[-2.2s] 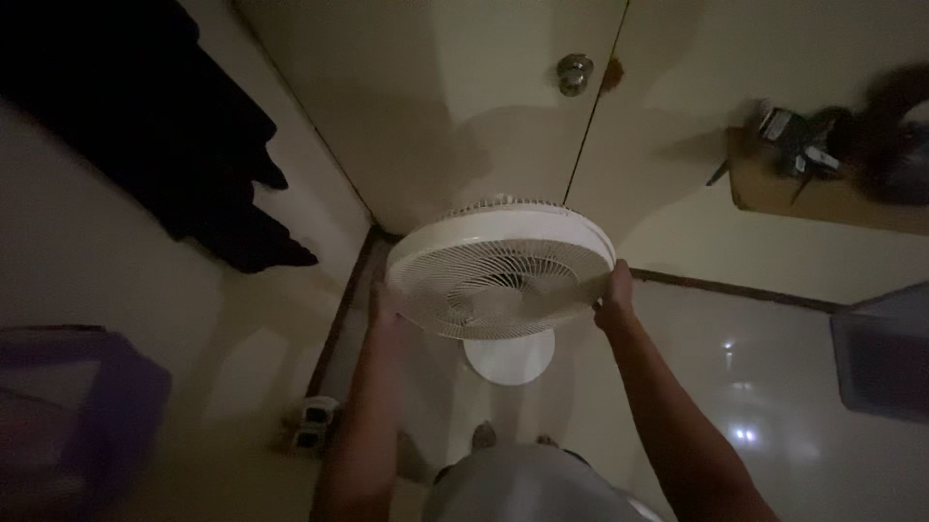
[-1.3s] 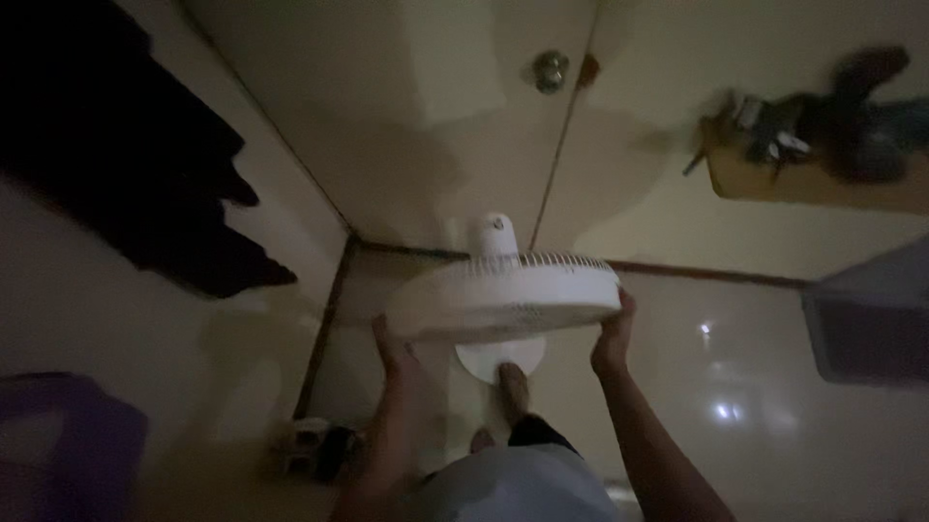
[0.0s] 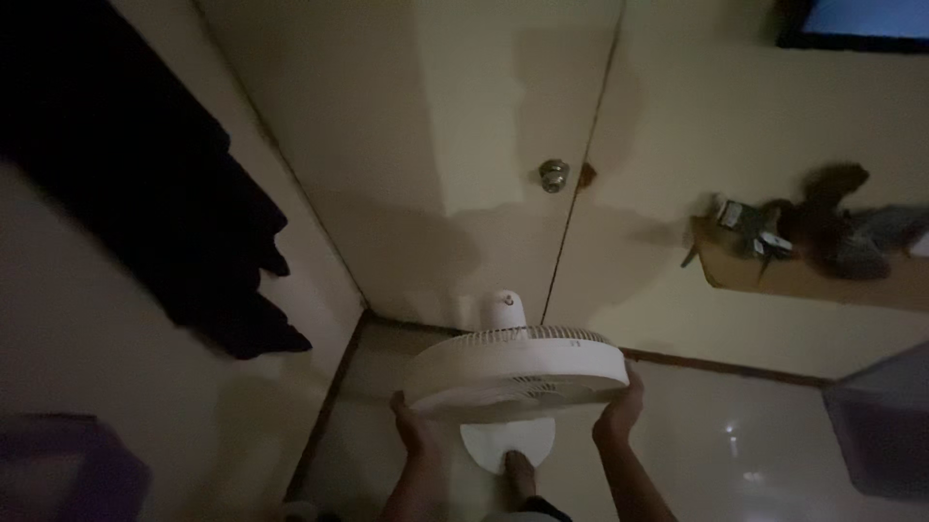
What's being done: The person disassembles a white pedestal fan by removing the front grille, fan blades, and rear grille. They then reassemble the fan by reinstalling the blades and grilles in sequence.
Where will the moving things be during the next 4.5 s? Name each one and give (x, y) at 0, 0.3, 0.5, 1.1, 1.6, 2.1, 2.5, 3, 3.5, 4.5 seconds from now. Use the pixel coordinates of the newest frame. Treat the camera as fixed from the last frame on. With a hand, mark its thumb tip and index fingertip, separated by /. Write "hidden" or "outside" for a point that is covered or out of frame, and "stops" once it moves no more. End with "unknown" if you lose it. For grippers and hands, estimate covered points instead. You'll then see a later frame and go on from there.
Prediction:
white front fan grille with wide rim: (515, 381) (519, 376) (523, 379) (521, 381) (518, 384) (515, 387) (515, 376) (522, 371) (525, 365) (516, 372)
white pedestal fan with solid round base: (507, 348) (505, 337) (508, 342) (509, 344) (511, 348) (510, 350) (512, 357) (517, 363) stops
left hand: (399, 389)/(405, 382) (402, 390)/(406, 383) (407, 388)/(414, 383) (405, 394)/(411, 384) (403, 395)/(404, 381) (416, 396)/(400, 377) (418, 363)/(406, 351) (426, 330)/(404, 337) (429, 349)/(413, 338) (428, 360)/(417, 360)
right hand: (630, 374)/(626, 368) (636, 367)/(625, 355) (630, 374)/(630, 368) (641, 365)/(631, 353) (639, 378)/(623, 357) (630, 387)/(623, 374) (633, 379)/(616, 380) (647, 364)/(624, 372) (652, 373)/(637, 373) (541, 340)/(563, 297)

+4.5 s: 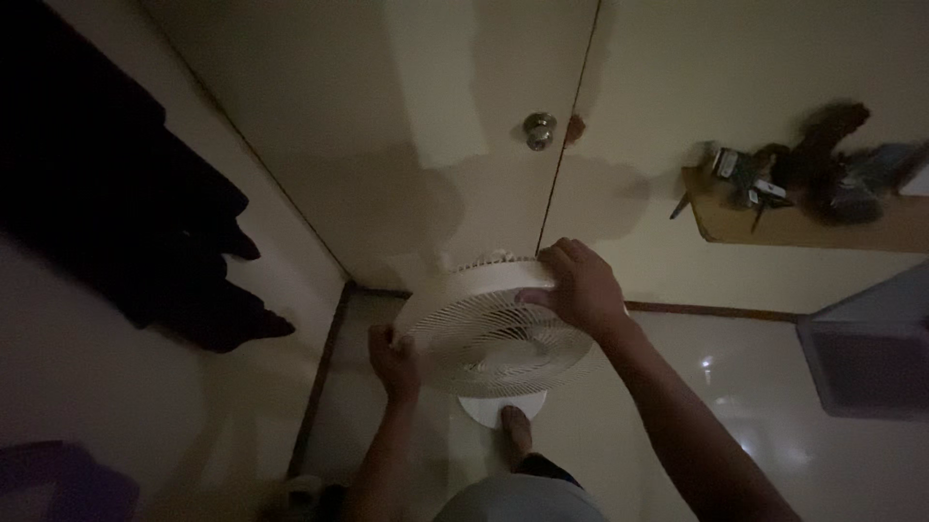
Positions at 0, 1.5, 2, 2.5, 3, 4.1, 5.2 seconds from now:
left hand: (408, 330)/(398, 331) (438, 332)/(408, 305) (444, 323)/(434, 291) (474, 328)/(460, 282) (479, 321)/(474, 275) (476, 330)/(451, 294) (466, 324)/(448, 291)
right hand: (518, 300)/(538, 255) (522, 311)/(537, 268) (527, 312)/(541, 267) (524, 316)/(536, 273) (520, 315)/(533, 272) (526, 320)/(543, 277) (521, 317)/(534, 274)

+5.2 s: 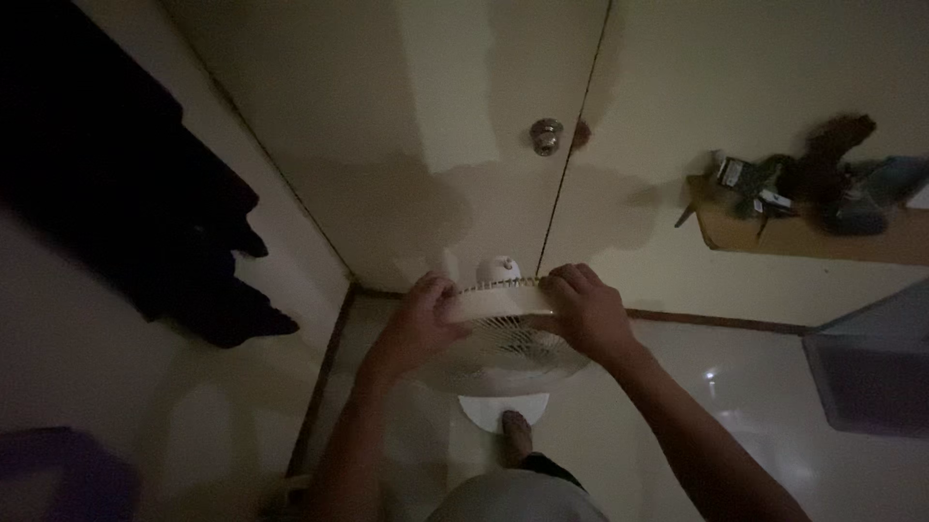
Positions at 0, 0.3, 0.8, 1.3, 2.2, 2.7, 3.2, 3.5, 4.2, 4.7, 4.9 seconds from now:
white front fan grille with wide rim: (499, 341) (506, 340) (502, 337) (533, 339) (532, 341) (535, 339) (534, 345) (534, 344) (533, 318) (534, 310) (531, 325)
white pedestal fan with solid round base: (501, 323) (504, 322) (502, 320) (512, 315) (511, 316) (511, 313) (511, 316) (511, 317) (523, 335) stops
left hand: (475, 330)/(457, 297) (474, 330)/(457, 292) (467, 327)/(451, 288) (480, 345)/(458, 310) (483, 353)/(459, 304) (486, 358)/(463, 306) (483, 367)/(462, 311) (483, 363)/(460, 311) (512, 275)/(485, 241) (524, 260)/(502, 228) (524, 291)/(497, 239)
right hand: (529, 325)/(543, 283) (528, 323)/(542, 279) (528, 324)/(534, 278) (623, 331)/(631, 308) (626, 324)/(624, 303) (621, 338)/(624, 307) (616, 350)/(626, 313) (641, 351)/(625, 327) (609, 338)/(581, 325) (613, 358)/(578, 353) (615, 361)/(585, 357)

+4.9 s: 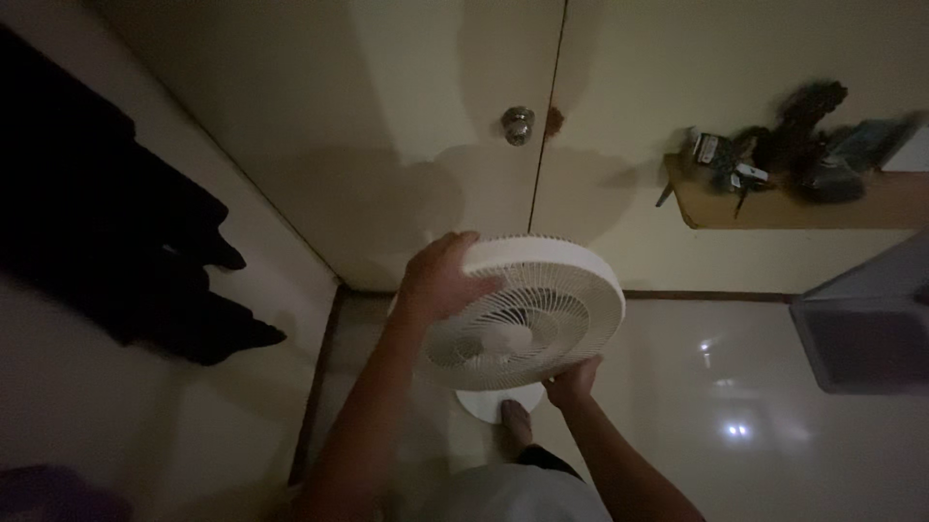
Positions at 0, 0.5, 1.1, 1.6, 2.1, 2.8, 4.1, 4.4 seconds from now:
white pedestal fan with solid round base: (505, 331) (505, 331) (517, 396) stops
left hand: (503, 285)/(472, 234) (490, 309)/(460, 250) (438, 373)/(443, 348) (442, 370)/(451, 340) (489, 372)/(496, 339) (593, 415)/(607, 380) outside outside
right hand: (603, 345)/(574, 342) (608, 353)/(577, 344) (656, 367)/(612, 340) (631, 360)/(580, 328) (669, 379)/(614, 344) (815, 505)/(750, 434) outside outside

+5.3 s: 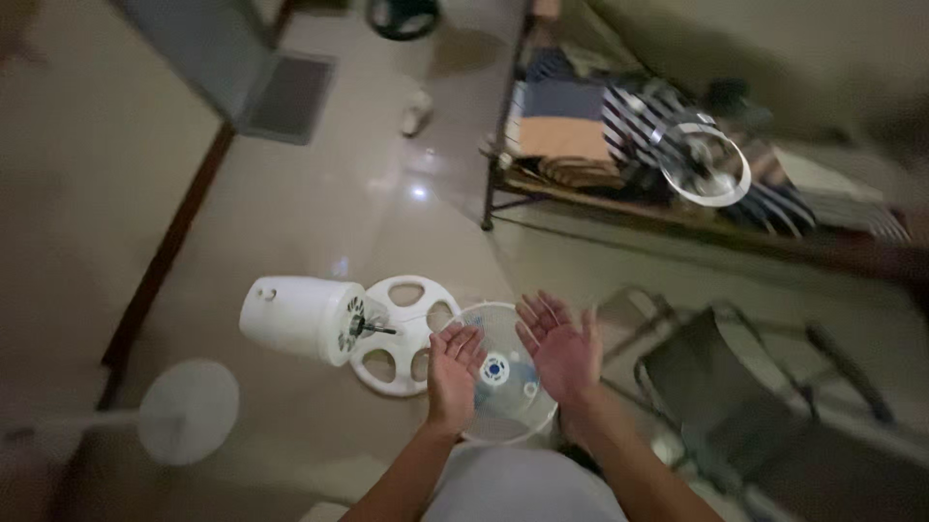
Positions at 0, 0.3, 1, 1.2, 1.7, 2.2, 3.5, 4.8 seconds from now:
left hand: (431, 341)/(459, 329) (420, 373)/(439, 348) (421, 483)/(421, 438) (428, 480)/(433, 431) (450, 483)/(454, 434) (443, 494)/(442, 447) (497, 503)/(480, 458) (439, 436)/(442, 415)
right hand: (591, 307)/(540, 296) (550, 299)/(502, 303) (573, 346)/(519, 359) (608, 358)/(550, 366) (594, 377)/(539, 385) (560, 358)/(509, 372) (553, 308)/(516, 341) (487, 355)/(486, 355)

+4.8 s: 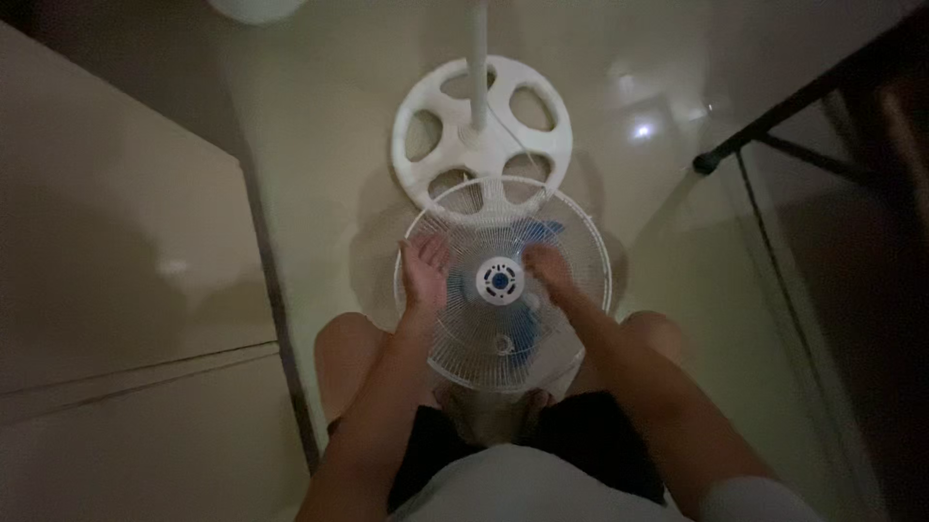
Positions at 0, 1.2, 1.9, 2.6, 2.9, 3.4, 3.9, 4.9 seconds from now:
white wire rear fan grille: (501, 281) (501, 262) (502, 242) (503, 161) (630, 88) hidden hidden hidden
white plastic locking ring: (502, 345) hidden (624, 242) outside hidden hidden hidden hidden
left hand: (399, 240)/(426, 232) (392, 267)/(395, 268) (386, 231)/(384, 229) (246, 192)/(266, 178) outside/(126, 173) unknown
right hand: (526, 248)/(524, 248) (601, 237)/(602, 239) (626, 225)/(623, 234) (860, 176)/(830, 156) outside unknown

